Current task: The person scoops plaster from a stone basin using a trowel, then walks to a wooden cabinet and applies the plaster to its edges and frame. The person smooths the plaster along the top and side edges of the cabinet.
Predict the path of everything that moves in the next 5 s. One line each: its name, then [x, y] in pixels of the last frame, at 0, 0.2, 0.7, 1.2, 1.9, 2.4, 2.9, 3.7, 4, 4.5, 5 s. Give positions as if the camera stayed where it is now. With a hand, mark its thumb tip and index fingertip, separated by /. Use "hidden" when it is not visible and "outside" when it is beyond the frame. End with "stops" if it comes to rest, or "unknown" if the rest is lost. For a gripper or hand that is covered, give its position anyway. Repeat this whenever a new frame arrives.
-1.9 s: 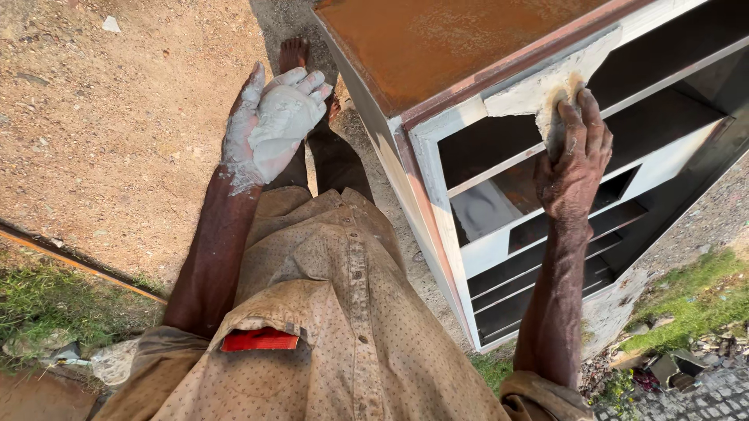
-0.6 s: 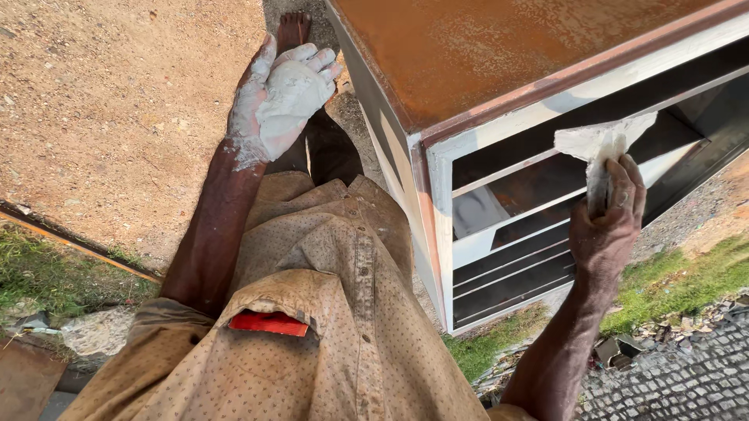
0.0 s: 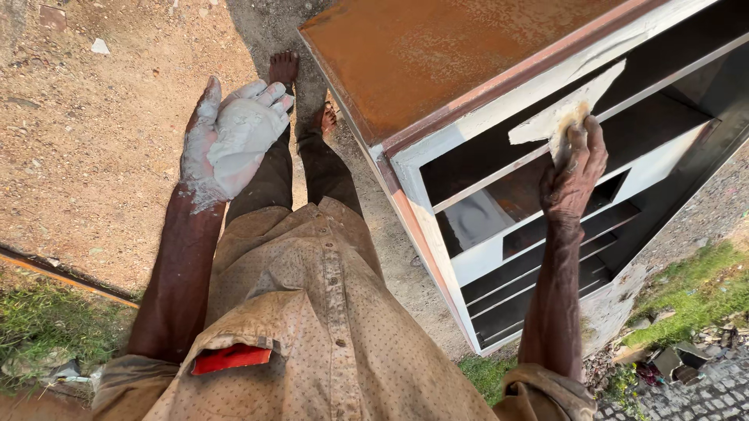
wide T-shaped putty scraper: [569, 117] [610, 91] [619, 89] [601, 90] [573, 109] [550, 176] [497, 149] [567, 232] [444, 207] [669, 120] [658, 75]
lump of grey plaster putty: [243, 138] [262, 136] [267, 134] [260, 135] [265, 130] [254, 134] [255, 127] [369, 157] [447, 152] [364, 106] [284, 115]
left hand: [207, 82]/[260, 84] [230, 84]/[281, 87] [236, 82]/[287, 81] [226, 85]/[274, 83] [228, 83]/[281, 79] [211, 88]/[267, 82] [213, 88]/[270, 73] [350, 108]/[417, 112] [403, 137]/[449, 124] [320, 57]/[394, 45] [230, 60]/[306, 40]
right hand: [562, 146]/[584, 116] [594, 156]/[616, 112] [621, 157]/[631, 112] [627, 144]/[623, 105] [596, 166]/[596, 123] [576, 197]/[569, 166] [514, 200]/[513, 159] [559, 292]/[555, 239] [425, 252]/[454, 224] [636, 152]/[651, 124] [652, 103]/[647, 89]

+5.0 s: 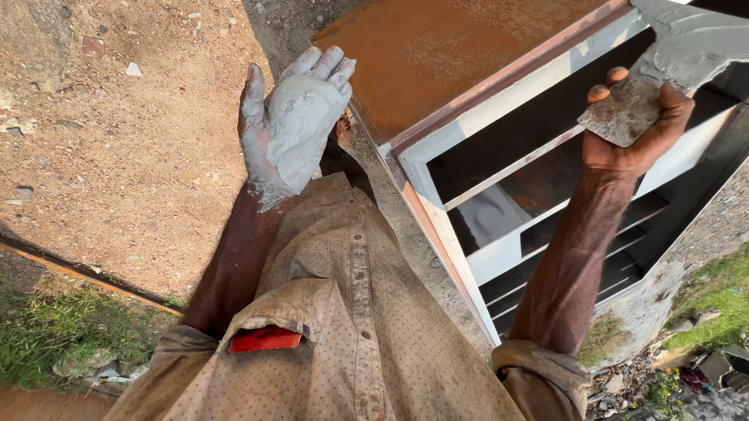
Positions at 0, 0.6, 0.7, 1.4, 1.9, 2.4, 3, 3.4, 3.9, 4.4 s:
wide T-shaped putty scraper: [669, 61] [460, 221] [478, 231] [553, 205] [506, 191] [577, 182] [590, 68] [611, 69] [609, 63] [670, 81]
lump of grey plaster putty: [300, 120] [314, 144] [334, 162] [412, 123] [482, 134] [447, 27] [342, 94] [348, 90] [323, 88] [338, 84]
left hand: [250, 73]/[317, 51] [283, 98]/[340, 80] [308, 107]/[376, 115] [399, 75]/[468, 78] [497, 55]/[530, 67] outside [318, 43]/[366, 45] [318, 32]/[372, 40] [287, 39]/[345, 40] [300, 25]/[362, 32]
right hand: [666, 90]/[660, 76] [464, 263]/[442, 224] [485, 275]/[455, 232] [521, 258]/[536, 202] [484, 241]/[511, 193] [535, 222]/[569, 178] [573, 129]/[600, 85] [606, 140]/[628, 91] [626, 133]/[625, 68] [646, 143]/[664, 96]

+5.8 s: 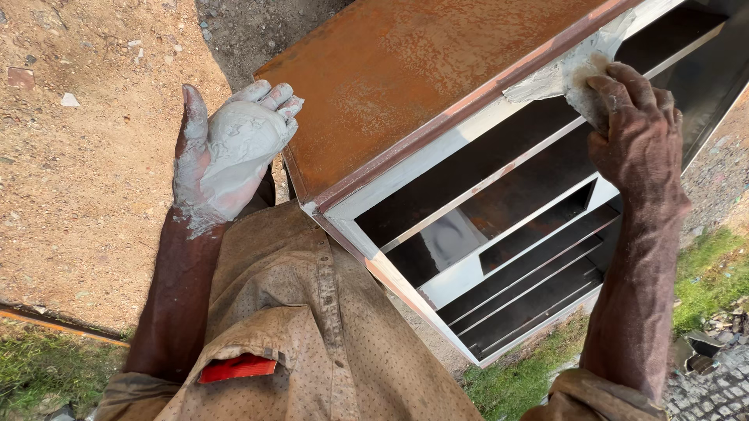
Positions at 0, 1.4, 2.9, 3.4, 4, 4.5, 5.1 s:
wide T-shaped putty scraper: [579, 75] [614, 72] [628, 45] [647, 80] [650, 19] [653, 14] [669, 15]
lump of grey plaster putty: [240, 143] [243, 144] [245, 144] [255, 141] [226, 149] [242, 150] [242, 145]
left hand: [182, 94]/[266, 87] [183, 91]/[271, 78] [185, 98]/[270, 88] [198, 91]/[282, 83] [163, 100]/[243, 92] [181, 102]/[261, 92] [181, 98]/[262, 89]
right hand: [603, 140]/[598, 96] [609, 130]/[623, 89] [661, 100]/[656, 60] [661, 128]/[665, 94] [627, 82]/[652, 36] [643, 75]/[664, 30] [674, 78]/[685, 35]

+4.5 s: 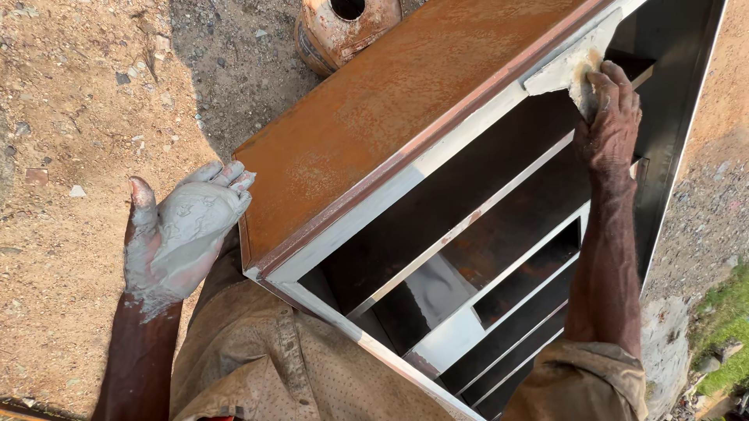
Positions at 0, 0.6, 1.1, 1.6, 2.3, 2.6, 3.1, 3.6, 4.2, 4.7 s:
wide T-shaped putty scraper: [579, 68] [596, 67] [613, 59] [601, 62] [601, 71] [590, 87] [580, 145] [470, 229] [239, 137] [331, 121]
lump of grey plaster putty: [195, 222] [197, 218] [202, 214] [192, 217] [189, 216] [178, 215] [180, 220] [297, 194] outside outside
left hand: [129, 185]/[219, 169] [129, 183]/[222, 166] [133, 178]/[224, 164] [125, 184]/[216, 169] [115, 183]/[215, 165] [104, 186]/[205, 166] [103, 185]/[205, 165] [239, 126]/[356, 143] outside/[100, 3] outside
right hand: [587, 119]/[592, 80] [619, 118]/[615, 81] [661, 114]/[643, 74] [654, 103]/[629, 71] [655, 116]/[633, 84] [632, 126]/[616, 98] [614, 171]/[604, 149] [485, 287]/[460, 237] [238, 211]/[266, 135] [322, 161]/[319, 141]

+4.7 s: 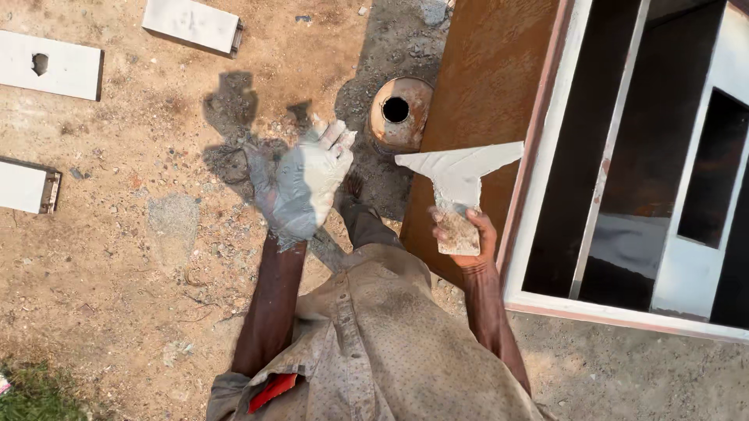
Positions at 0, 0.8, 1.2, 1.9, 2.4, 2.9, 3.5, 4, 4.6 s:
wide T-shaped putty scraper: [458, 187] [481, 142] [448, 110] [546, 5] [537, 76] [501, 216] [440, 57] [393, 99] [457, 96]
lump of grey plaster putty: [307, 178] outside outside outside outside outside outside outside outside
left hand: [247, 150]/[323, 123] outside outside outside outside outside outside/[550, 31] outside/[487, 31] outside
right hand: [471, 213]/[458, 204] [440, 132]/[477, 145] [414, 87]/[440, 115] outside/[539, 7] [531, 41]/[524, 74] [492, 181]/[489, 214] [403, 46]/[448, 54] [357, 100]/[384, 97] [417, 102]/[461, 98]

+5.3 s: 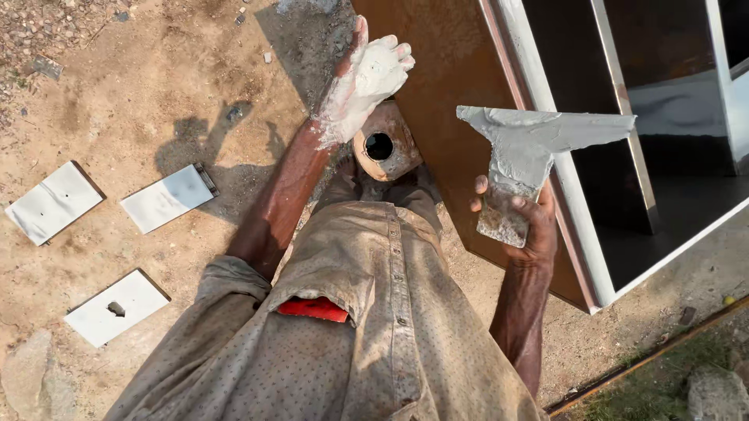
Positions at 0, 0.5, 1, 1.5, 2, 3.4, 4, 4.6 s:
wide T-shaped putty scraper: [522, 158] [602, 18] outside outside outside outside outside outside
lump of grey plaster putty: [372, 77] [367, 129] [395, 143] [405, 138] [404, 137] [397, 132] [402, 139] [407, 132]
left hand: [351, 28]/[391, 42] [334, 97]/[371, 93] [355, 127]/[388, 118] [371, 128]/[390, 115] [373, 125]/[393, 108] [366, 128]/[389, 107] [367, 130]/[398, 107] [368, 126]/[401, 103]
right hand: [514, 200]/[519, 153] [645, 55]/[616, 22] [599, 4]/outside outside outside outside outside outside

